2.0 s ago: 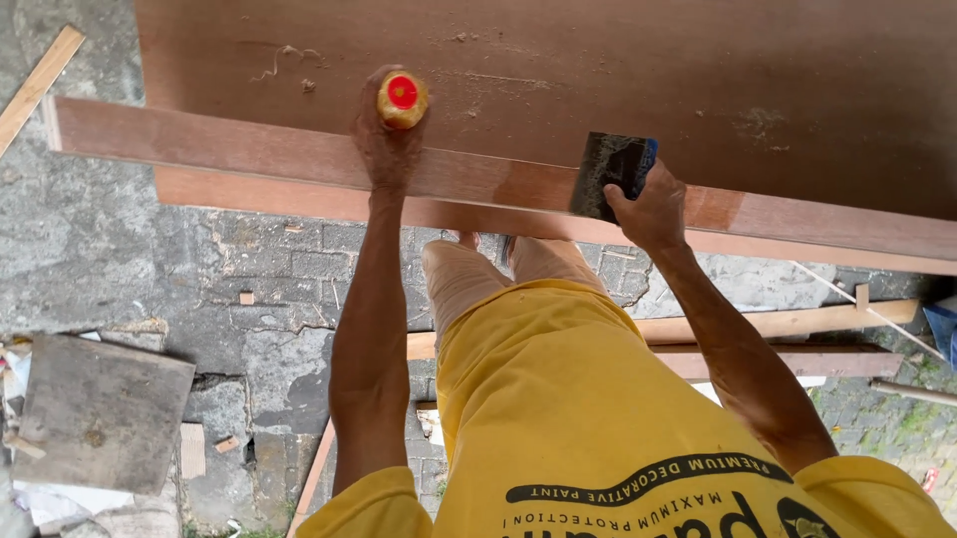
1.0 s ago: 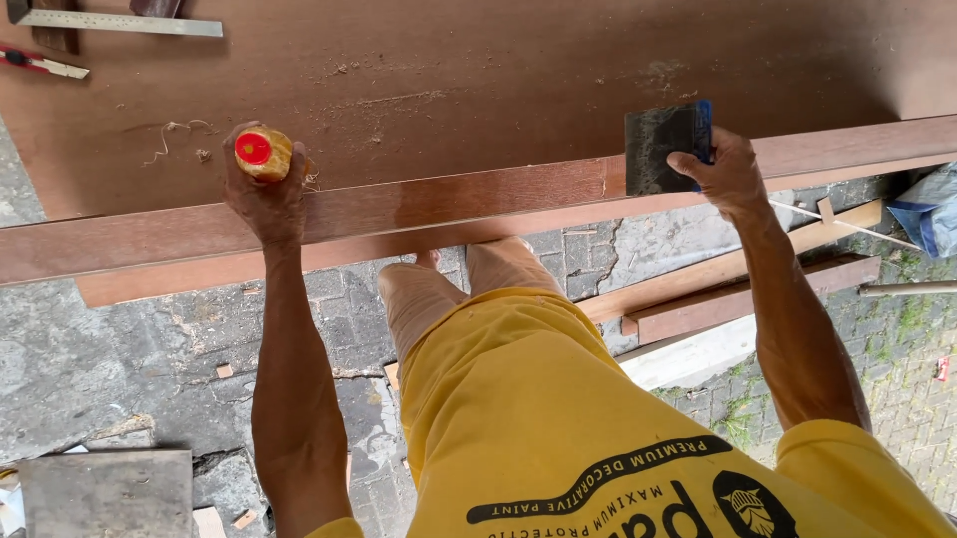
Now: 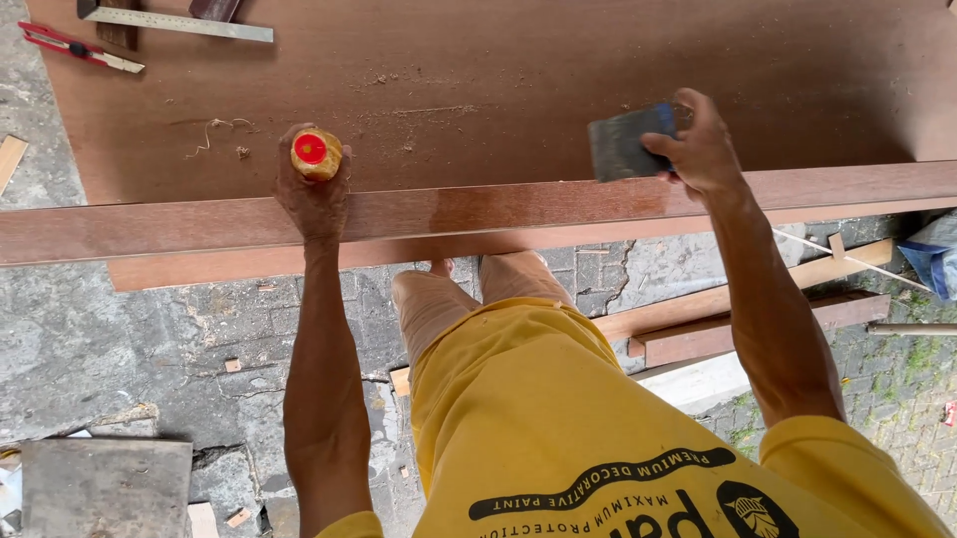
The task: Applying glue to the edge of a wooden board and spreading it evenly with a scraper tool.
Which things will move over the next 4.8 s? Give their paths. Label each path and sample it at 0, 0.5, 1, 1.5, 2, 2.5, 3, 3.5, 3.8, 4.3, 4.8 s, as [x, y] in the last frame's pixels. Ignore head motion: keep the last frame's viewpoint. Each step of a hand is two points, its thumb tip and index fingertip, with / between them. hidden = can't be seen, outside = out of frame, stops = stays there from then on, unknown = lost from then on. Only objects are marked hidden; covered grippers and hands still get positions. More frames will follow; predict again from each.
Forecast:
glue bottle with red cap: [316, 155] [317, 156] [319, 155] [297, 159] [257, 183] [42, 337] outside outside outside outside [98, 348]
metal scraper with blue grip: [632, 142] [657, 190] [672, 182] [674, 126] [535, 133] [612, 128] [592, 122] [599, 130] [603, 132] [607, 135] [614, 132]
left hand: [348, 145]/[312, 131] [350, 144]/[313, 128] [350, 145]/[314, 132] [336, 151]/[290, 132] [280, 197]/[245, 138] [86, 327]/[33, 296] outside [2, 352]/outside outside [26, 337]/outside [126, 332]/[80, 302]
right hand: [647, 136]/[668, 107] [668, 167]/[661, 164] [688, 175]/[698, 152] [682, 124]/[699, 104] [546, 159]/[551, 115] [622, 142]/[627, 133] [604, 134]/[605, 122] [611, 144]/[611, 127] [616, 146]/[619, 125] [621, 148]/[628, 125] [625, 144]/[625, 134]

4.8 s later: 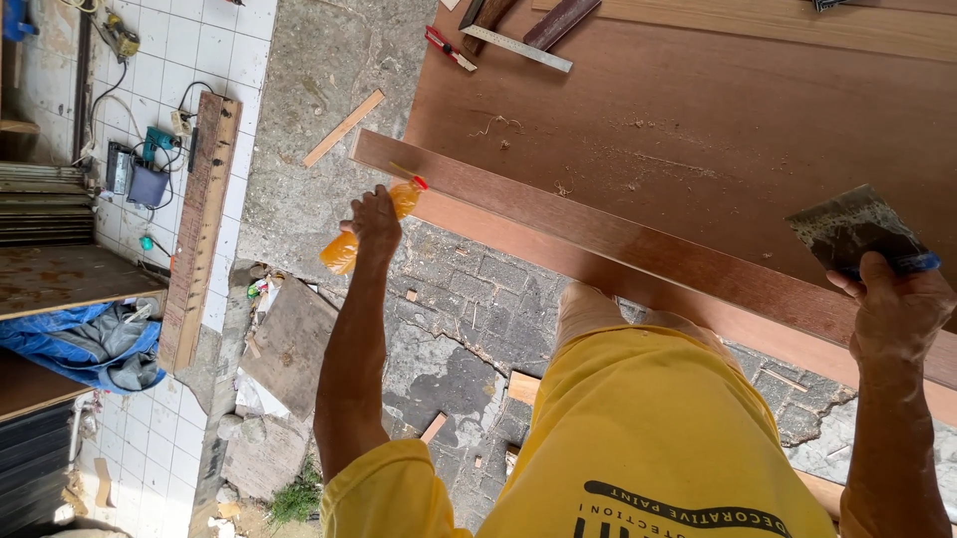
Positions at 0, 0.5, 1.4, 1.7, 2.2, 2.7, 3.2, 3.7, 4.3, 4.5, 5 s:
glue bottle with red cap: [372, 226] [453, 253] [566, 282] [578, 281] [531, 266] [463, 176] [668, 110] [664, 129] stops
metal scraper with blue grip: [860, 236] [823, 232] [681, 257] [674, 255] [665, 236] [759, 246] [777, 295] [790, 306] [767, 274] [724, 253] [617, 213]
left hand: [389, 225]/[379, 195] [468, 252]/[468, 222] [579, 299]/[580, 268] [590, 301]/[589, 271] [545, 286]/[540, 255] [514, 183]/[477, 141] [678, 134]/[684, 99] [662, 139]/[678, 119] [441, 149]/[428, 135] [339, 194]/[347, 192] [317, 147]/[343, 134]
right hand: [868, 253]/[875, 243] [839, 246]/[841, 236] [683, 245]/[706, 220] [676, 244]/[702, 219] [672, 226]/[704, 196] [763, 233]/[799, 226] [785, 291]/[818, 293] [790, 304]/[825, 310] [776, 277]/[811, 273] [722, 254]/[767, 233] [624, 227]/[637, 187]

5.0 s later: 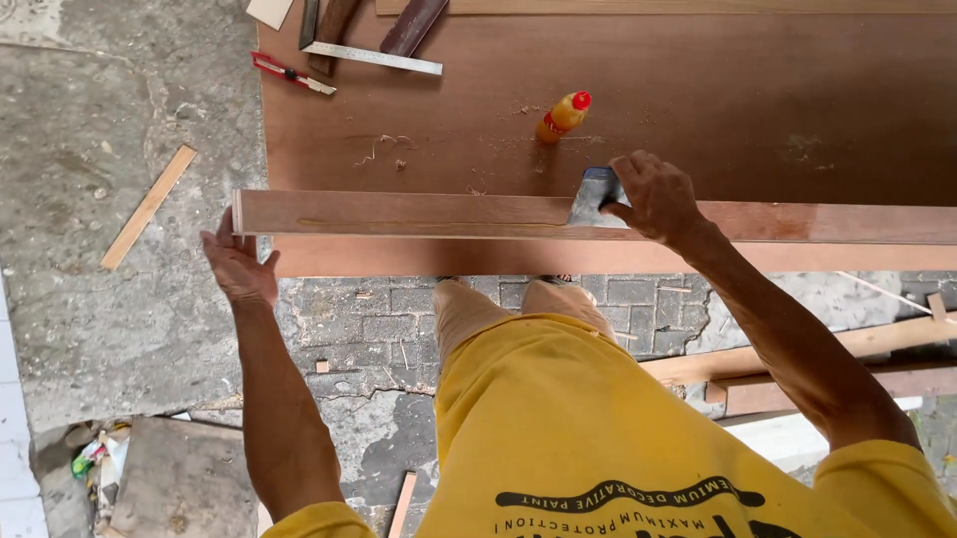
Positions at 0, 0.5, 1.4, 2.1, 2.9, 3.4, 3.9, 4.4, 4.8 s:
metal scraper with blue grip: [598, 197] [564, 197] [566, 206] [579, 160] [507, 204] [515, 155] [474, 205] [485, 161] [432, 198]
left hand: [196, 236]/[223, 209] [205, 208]/[233, 182] stops
right hand: [607, 209]/[613, 167] [569, 208]/[576, 170] [566, 219]/[574, 176] [579, 170]/[602, 147] [517, 217]/[522, 178] [527, 178]/[542, 138] [485, 219]/[490, 179] [503, 172]/[508, 124] [447, 212]/[451, 173]

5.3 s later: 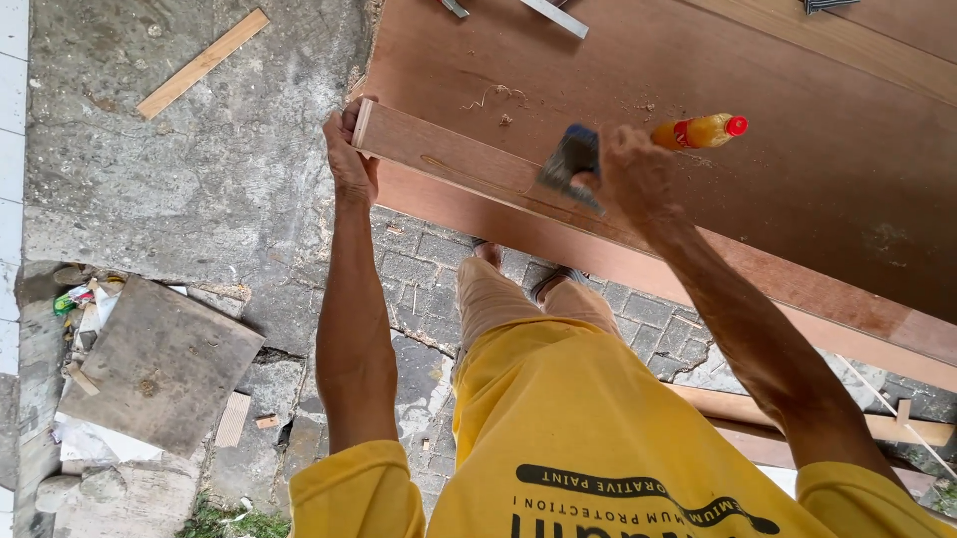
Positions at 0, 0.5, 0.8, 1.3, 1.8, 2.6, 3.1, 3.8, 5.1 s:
metal scraper with blue grip: [571, 164] [527, 168] [518, 176] [543, 112] [476, 161] [432, 143] [444, 117] [375, 130] [407, 99]
right hand: [579, 178]/[606, 147] [527, 184]/[560, 146] [518, 192]/[548, 152] [536, 130]/[580, 96] [476, 177]/[500, 128] [440, 162]/[459, 117] [454, 133]/[467, 84] [378, 142]/[394, 93] [399, 108]/[425, 58]

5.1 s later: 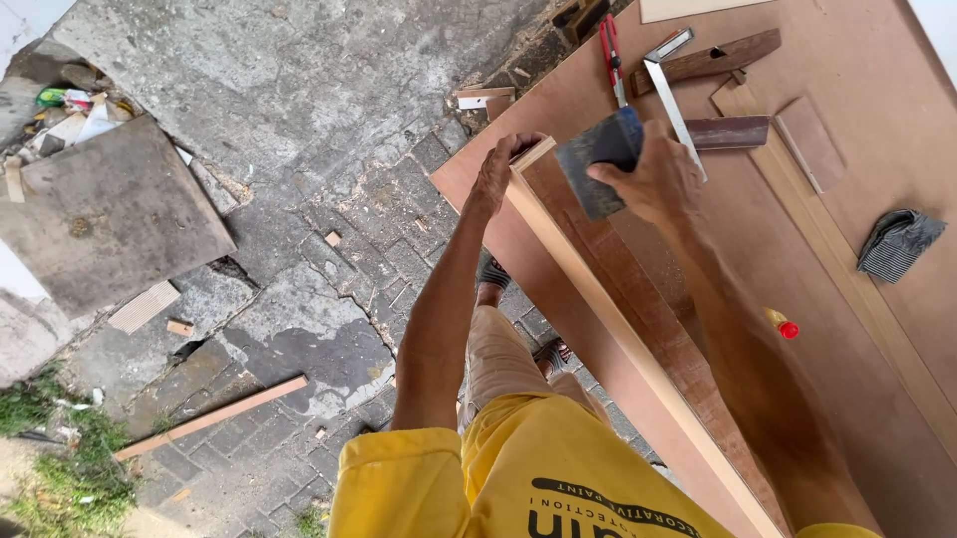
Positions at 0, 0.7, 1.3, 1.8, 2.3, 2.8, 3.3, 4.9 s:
metal scraper with blue grip: [600, 160] [603, 114] [552, 159] [578, 140] [695, 143] [610, 165] [575, 151] [803, 400]
left hand: [518, 136]/[551, 133] [512, 137]/[547, 132] [521, 137]/[530, 134] [522, 133]/[543, 133] [506, 141]/[534, 134] [503, 169]/[516, 150] [501, 174]/[515, 155] [557, 137]/[569, 108]
right hand: [591, 163]/[637, 139] [596, 123]/[642, 97] [547, 158]/[587, 128] [576, 143]/[618, 115] [715, 184]/[726, 137] [636, 182]/[622, 167] [579, 177]/[554, 157] [812, 425]/[811, 398]

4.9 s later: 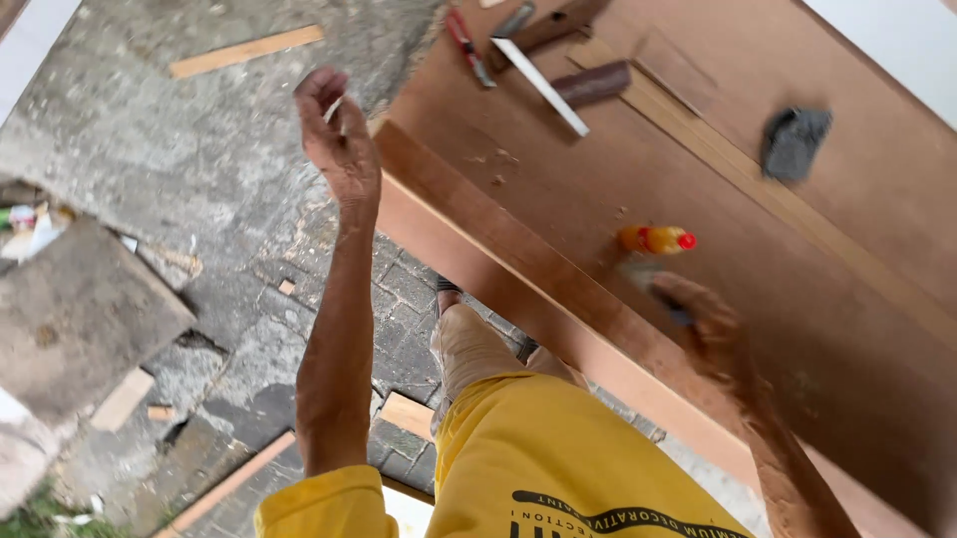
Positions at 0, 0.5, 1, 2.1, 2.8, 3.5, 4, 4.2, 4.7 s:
glue bottle with red cap: [655, 239] [655, 239] [671, 233] [266, 253] [295, 187] [314, 195] [356, 217] [333, 236] [303, 412]
metal scraper with blue grip: [655, 288] [828, 534] outside [528, 232] [534, 226] [472, 197] [447, 185] [454, 175] [435, 167]
left hand: [338, 103]/[332, 73] [633, 245]/[652, 222] [671, 256]/[672, 224] [320, 244]/[285, 214] [333, 208]/[322, 156] [361, 214]/[325, 176] [390, 225]/[369, 201] [376, 231]/[348, 207] [343, 381]/[313, 385]
right hand: [671, 310]/[660, 283] outside outside [537, 252]/[517, 233] [554, 248]/[534, 225] [493, 228]/[472, 194] [460, 217]/[439, 178] [469, 197]/[444, 171] [456, 156]/[450, 171]

